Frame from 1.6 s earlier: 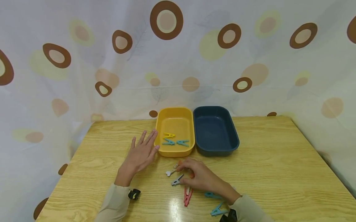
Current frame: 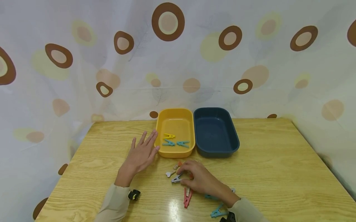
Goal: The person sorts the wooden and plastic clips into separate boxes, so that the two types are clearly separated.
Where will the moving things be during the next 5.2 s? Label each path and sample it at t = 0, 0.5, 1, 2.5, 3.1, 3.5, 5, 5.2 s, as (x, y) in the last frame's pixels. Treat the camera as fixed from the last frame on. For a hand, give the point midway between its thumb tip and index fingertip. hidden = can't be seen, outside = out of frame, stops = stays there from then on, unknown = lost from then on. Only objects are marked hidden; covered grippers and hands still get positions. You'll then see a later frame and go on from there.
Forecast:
small gray plastic clothespin: (177, 179) (178, 174) (180, 165) (183, 140) (182, 136) (181, 134) (183, 138) (183, 138)
right hand: (183, 176) (185, 171) (186, 163) (189, 139) (189, 135) (187, 133) stops

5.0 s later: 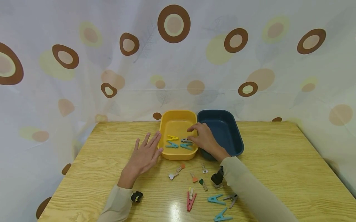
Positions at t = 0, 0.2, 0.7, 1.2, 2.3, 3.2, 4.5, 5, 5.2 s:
right hand: (191, 133) (191, 134) (193, 137) (196, 142) (206, 161) (214, 179) (219, 197) (218, 195) (218, 190)

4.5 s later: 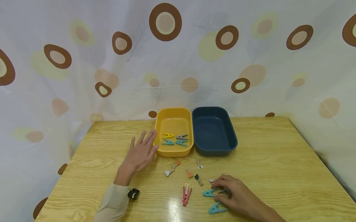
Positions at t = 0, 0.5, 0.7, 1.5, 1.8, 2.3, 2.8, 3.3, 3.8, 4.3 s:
light blue plastic clothespin: (210, 194) (209, 192) (208, 187) (204, 174) (204, 164) (200, 151) (197, 144) (194, 136) (192, 131) (188, 128)
right hand: (214, 190) (213, 189) (212, 184) (210, 171) (210, 163) (207, 151) (203, 143) (201, 135) (198, 131) (195, 127)

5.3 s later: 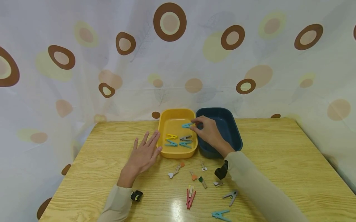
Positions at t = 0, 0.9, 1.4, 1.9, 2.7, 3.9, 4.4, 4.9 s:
right hand: (194, 124) (191, 124) (190, 124) (190, 124) (191, 126) (212, 150) (223, 164) (228, 178)

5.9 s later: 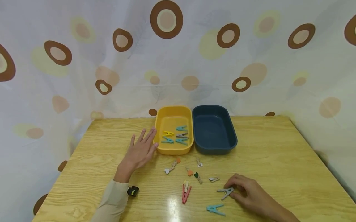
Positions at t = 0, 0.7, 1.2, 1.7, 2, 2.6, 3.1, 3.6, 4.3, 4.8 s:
large gray plastic clothespin: (228, 192) (224, 184) (223, 174) (214, 163) (210, 157) (200, 147) (194, 141) (186, 134) (179, 127) (173, 123)
right hand: (228, 188) (226, 181) (225, 172) (216, 162) (214, 156) (204, 147) (199, 140) (192, 133) (184, 126) (178, 123)

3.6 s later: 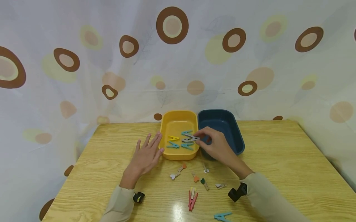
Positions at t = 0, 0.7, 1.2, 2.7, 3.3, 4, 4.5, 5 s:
large gray plastic clothespin: (192, 139) (184, 132) (178, 128) (173, 128) (173, 132) stops
right hand: (198, 138) (190, 131) (183, 127) (179, 127) (179, 126) (182, 128) (188, 134) (198, 144)

